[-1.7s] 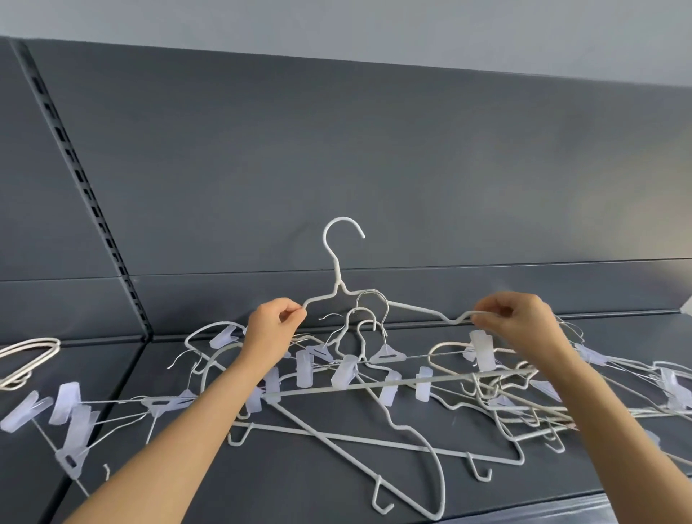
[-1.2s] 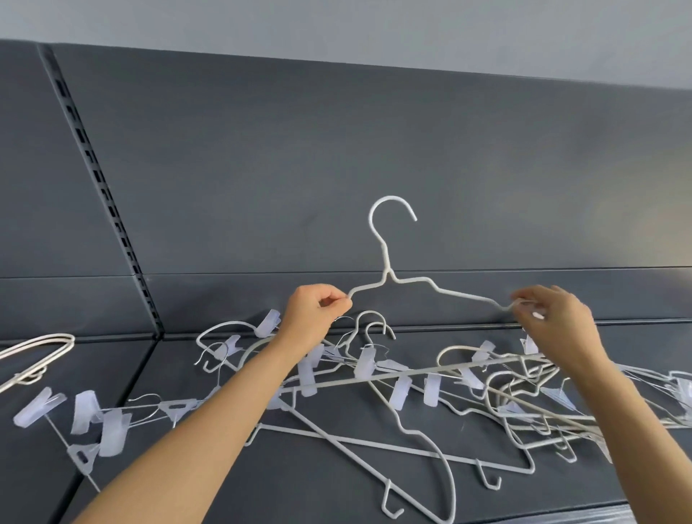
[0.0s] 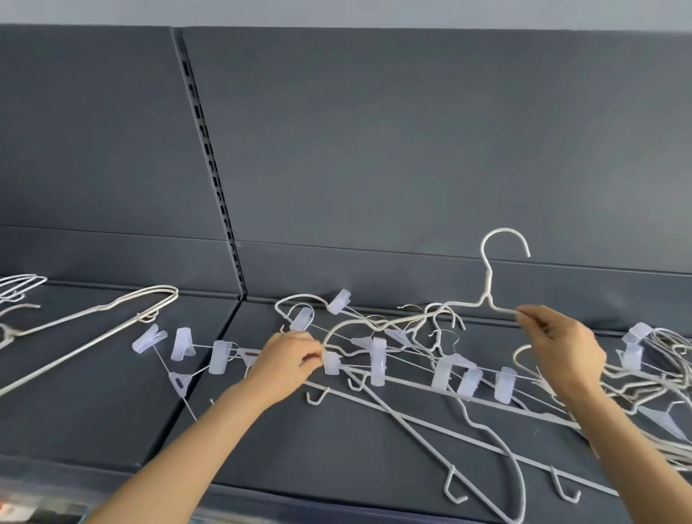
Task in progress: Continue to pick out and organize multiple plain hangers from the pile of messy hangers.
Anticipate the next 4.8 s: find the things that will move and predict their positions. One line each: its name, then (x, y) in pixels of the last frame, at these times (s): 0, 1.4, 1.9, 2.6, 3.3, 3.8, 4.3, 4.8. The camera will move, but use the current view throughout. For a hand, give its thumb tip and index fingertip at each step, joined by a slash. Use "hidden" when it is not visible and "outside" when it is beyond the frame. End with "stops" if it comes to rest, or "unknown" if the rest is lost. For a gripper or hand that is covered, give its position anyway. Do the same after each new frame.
white plain hanger: (481, 351) (503, 350) (507, 356) (515, 363) (524, 371) (523, 354) (543, 338) (522, 358)
wire clip hanger: (254, 357) (252, 343) (246, 333) (251, 349) (246, 346) (256, 343) (228, 348) (230, 345)
left hand: (321, 353)/(321, 360) (318, 349)/(326, 351) (310, 345)/(320, 348) (344, 343)/(347, 341) (332, 334)/(340, 344) (342, 322)/(350, 327) (318, 349)/(325, 357) (372, 332)/(369, 331)
right hand: (521, 309)/(514, 311) (545, 311)/(539, 310) (549, 320)/(544, 321) (556, 326)/(551, 329) (572, 333)/(563, 337) (569, 319)/(561, 322) (587, 302)/(578, 307) (562, 326)/(556, 328)

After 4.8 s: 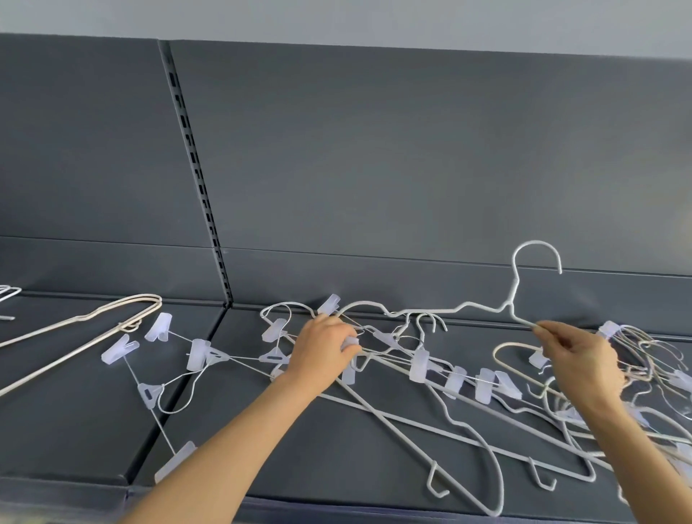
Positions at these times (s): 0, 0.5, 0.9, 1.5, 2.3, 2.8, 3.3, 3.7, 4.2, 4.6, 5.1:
white plain hanger: (500, 354) (481, 357) (432, 352) (329, 378) (297, 380) stops
white plain hanger: (398, 391) (398, 391) (398, 391) (398, 391) (398, 391) (398, 391) (390, 378) (384, 368) (411, 338) (427, 341) (445, 335)
left hand: (358, 335)/(355, 334) (342, 346)/(342, 341) (343, 314)/(342, 311) (291, 331)/(298, 333) (402, 360)/(413, 341) (383, 365)/(374, 374) (380, 351)/(372, 334) (373, 355)/(366, 335) (369, 321)/(366, 312) (367, 316)/(371, 319) (360, 320)/(353, 313)
right hand: (535, 324)/(530, 326) (518, 324)/(509, 327) (467, 320)/(461, 333) (445, 354)/(451, 367) (454, 362)/(449, 366) (454, 330)/(450, 340) (412, 343)/(422, 351) (399, 329)/(400, 333) (430, 289)/(432, 288) (454, 290)/(454, 291) (466, 285)/(457, 291)

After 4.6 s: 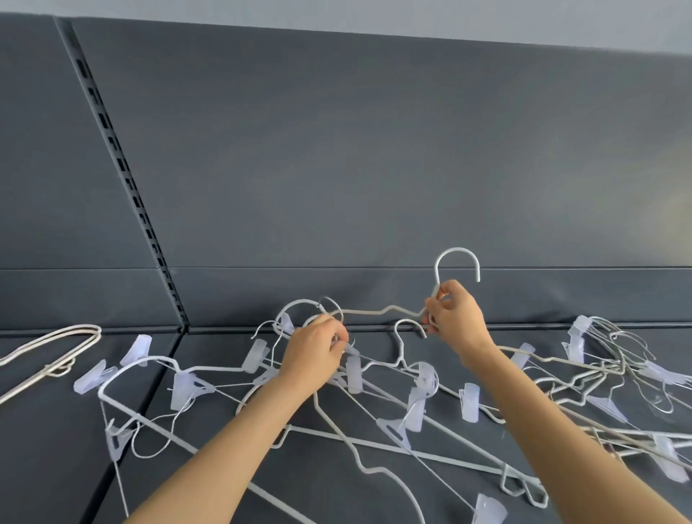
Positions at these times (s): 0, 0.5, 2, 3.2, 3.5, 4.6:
white plain hanger: (411, 367) (431, 361) (525, 345) (567, 384) (551, 378) (384, 414)
wire clip hanger: hidden hidden (468, 350) (468, 350) (514, 372) (495, 357)
left hand: (341, 335)/(346, 337) (334, 339)/(326, 330) (368, 337)/(369, 344) (433, 365)/(436, 353) (509, 434)/(507, 418) (217, 345)/(222, 342)
right hand: (433, 300)/(433, 302) (445, 296)/(437, 303) (541, 277)/(530, 285) (594, 309)/(582, 321) (570, 300)/(553, 311) (409, 337)/(408, 353)

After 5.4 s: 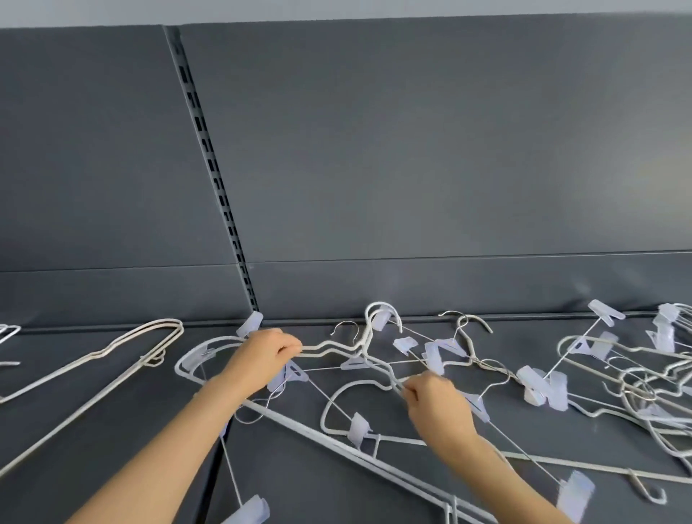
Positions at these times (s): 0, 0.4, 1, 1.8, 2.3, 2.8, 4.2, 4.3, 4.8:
white plain hanger: (341, 402) (342, 400) (320, 379) outside outside outside outside outside hidden
white plain hanger: (344, 398) (342, 393) (330, 427) outside outside outside outside outside hidden
left hand: (297, 344)/(301, 350) (303, 344)/(300, 355) (259, 441)/(247, 313) outside outside outside (294, 435)/(294, 399) (337, 439)/(331, 417) (465, 418)/(455, 389)
right hand: (411, 383)/(418, 402) (409, 387)/(417, 403) (381, 330)/(398, 344) (14, 373)/(4, 356) outside outside (402, 447)/(418, 397) (457, 457)/(469, 404) (620, 477)/(618, 433)

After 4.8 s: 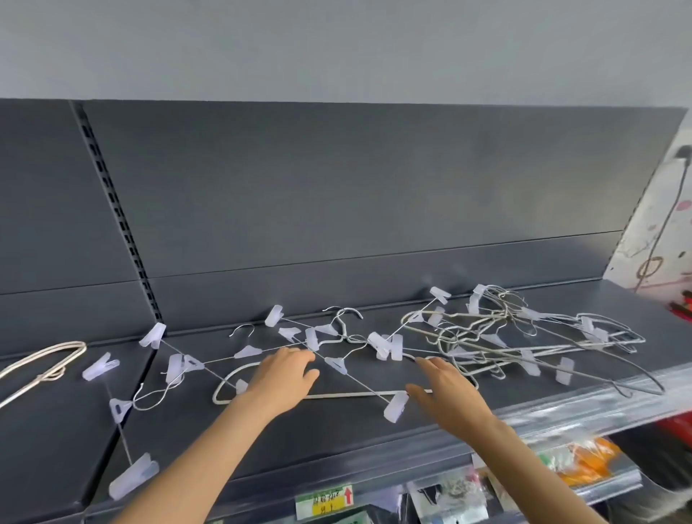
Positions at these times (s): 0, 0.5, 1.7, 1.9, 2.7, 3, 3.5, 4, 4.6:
beige plain hanger: (519, 340) (519, 340) (519, 340) (513, 339) (460, 338) (465, 340) (458, 339) stops
wire clip hanger: (413, 318) (413, 318) (413, 318) (413, 318) (413, 318) (388, 351) (372, 319) (253, 346) (256, 346)
wire clip hanger: (528, 314) (528, 314) (526, 318) (533, 310) (518, 300) (509, 307) (486, 304) (390, 308) (329, 333)
left hand: (315, 361)/(314, 347) (350, 324)/(349, 327) (491, 310)/(487, 312) (486, 300)/(488, 307) (433, 303)/(440, 304) (393, 310)/(391, 312) (368, 308)/(375, 314) (256, 341)/(271, 340) (267, 309)/(273, 305)
right hand: (406, 377)/(413, 355) (429, 337)/(435, 328) (536, 318)/(530, 315) (536, 309)/(528, 302) (521, 298)/(510, 294) (513, 307)/(507, 309) (488, 301)/(477, 301) (403, 307)/(402, 316) (352, 334)/(330, 332)

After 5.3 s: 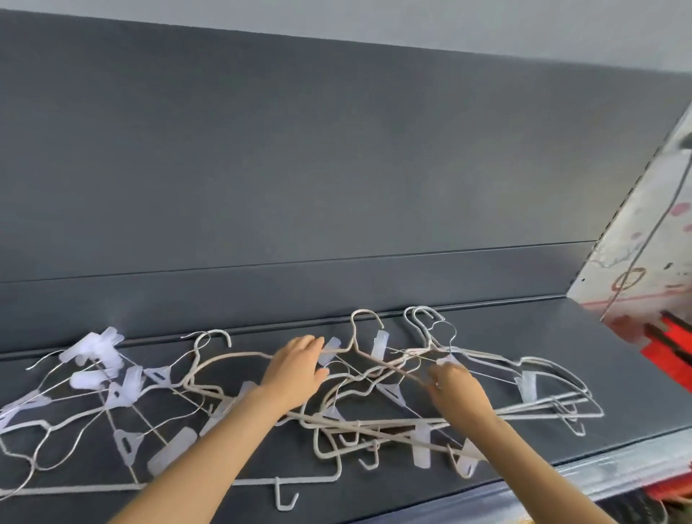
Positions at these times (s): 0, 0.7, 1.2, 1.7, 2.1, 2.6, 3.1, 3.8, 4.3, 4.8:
beige plain hanger: (346, 389) (352, 376) (355, 382) (389, 410) (364, 352) (332, 345) (291, 334) outside outside outside
white plain hanger: (438, 384) (438, 384) (438, 384) (431, 383) (415, 338) (374, 333) (321, 326) outside outside outside
wire clip hanger: (449, 363) (447, 361) (494, 329) (499, 337) (511, 328) (512, 347) (512, 347) hidden hidden hidden
left hand: (326, 362)/(322, 333) (325, 328)/(335, 338) (323, 341)/(337, 353) (365, 374)/(367, 378) (336, 313)/(342, 317) (299, 306)/(303, 314) (244, 324)/(226, 273) outside outside outside
right hand: (428, 380)/(429, 391) (465, 371)/(460, 377) (515, 345)/(524, 356) (481, 366)/(477, 367) (466, 321)/(462, 321) (390, 346)/(408, 308) (359, 290)/(368, 305) outside outside outside

